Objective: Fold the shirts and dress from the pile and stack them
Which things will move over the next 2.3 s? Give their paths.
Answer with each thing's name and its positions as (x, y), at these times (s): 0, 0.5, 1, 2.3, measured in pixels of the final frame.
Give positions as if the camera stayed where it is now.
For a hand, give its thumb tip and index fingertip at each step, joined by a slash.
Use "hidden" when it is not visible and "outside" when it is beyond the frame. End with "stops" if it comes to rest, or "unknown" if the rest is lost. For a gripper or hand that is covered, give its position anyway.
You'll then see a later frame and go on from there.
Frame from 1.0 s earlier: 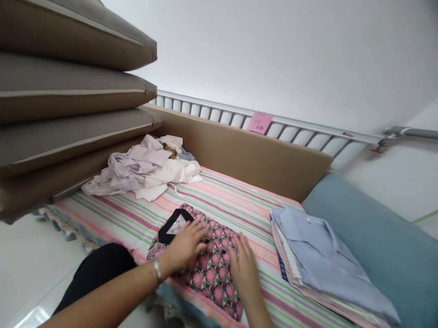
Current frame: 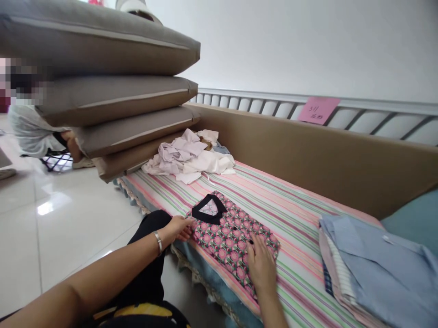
left hand: (198, 217)/(191, 225) (184, 228)/(188, 225) (185, 228)/(184, 228) (188, 212)/(189, 211)
right hand: (249, 245)/(252, 234) (248, 246)/(252, 235) (248, 247)/(252, 236) (222, 253)/(217, 244)

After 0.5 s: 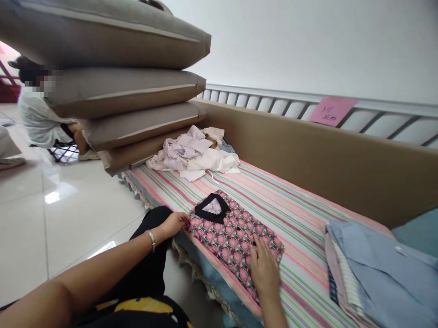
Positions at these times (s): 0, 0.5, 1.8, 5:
pink floral dress with black collar: (234, 237) (234, 237) (237, 236) (227, 244)
left hand: (187, 226)/(190, 223) (188, 226)/(187, 226) (191, 210)/(192, 209) (201, 209)/(202, 208)
right hand: (251, 248)/(255, 237) (251, 248)/(255, 237) (224, 254)/(219, 244) (274, 261)/(271, 257)

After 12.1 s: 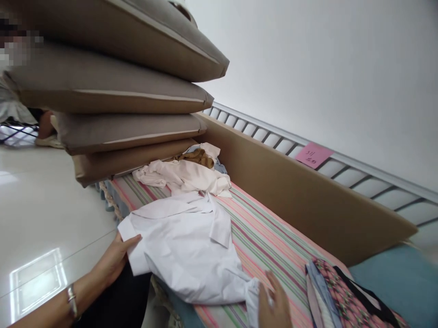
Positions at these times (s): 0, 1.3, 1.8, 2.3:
pale lavender-white shirt: (188, 248) (203, 258) (223, 279) (250, 299)
left hand: (142, 236)/(136, 221) (165, 268)/(165, 239) outside (185, 276)/(197, 277)
right hand: (262, 287)/(267, 275) (238, 311)/(238, 297) unknown

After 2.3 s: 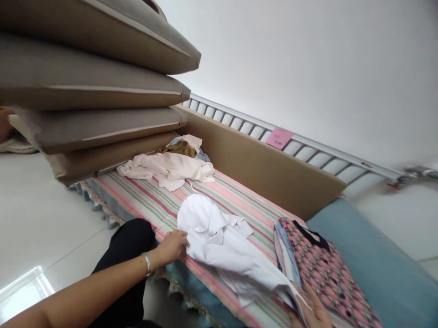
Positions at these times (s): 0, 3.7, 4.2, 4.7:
pale lavender-white shirt: (229, 251) (236, 141) (215, 220) (212, 222)
left hand: (178, 247)/(188, 246) (153, 124)/(154, 122) (159, 204)/(157, 200) (176, 199)/(174, 190)
right hand: (287, 295)/(293, 282) (364, 134)/(339, 130) (265, 261)/(260, 262) (244, 271)/(240, 273)

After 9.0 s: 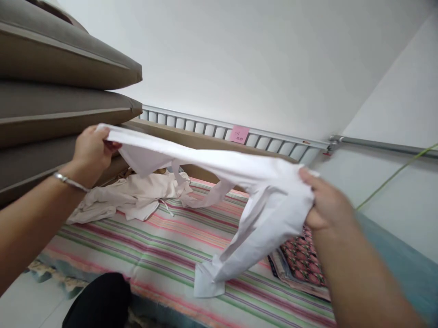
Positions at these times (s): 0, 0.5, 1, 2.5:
pale lavender-white shirt: (229, 178) (197, 211) (177, 233) (198, 232)

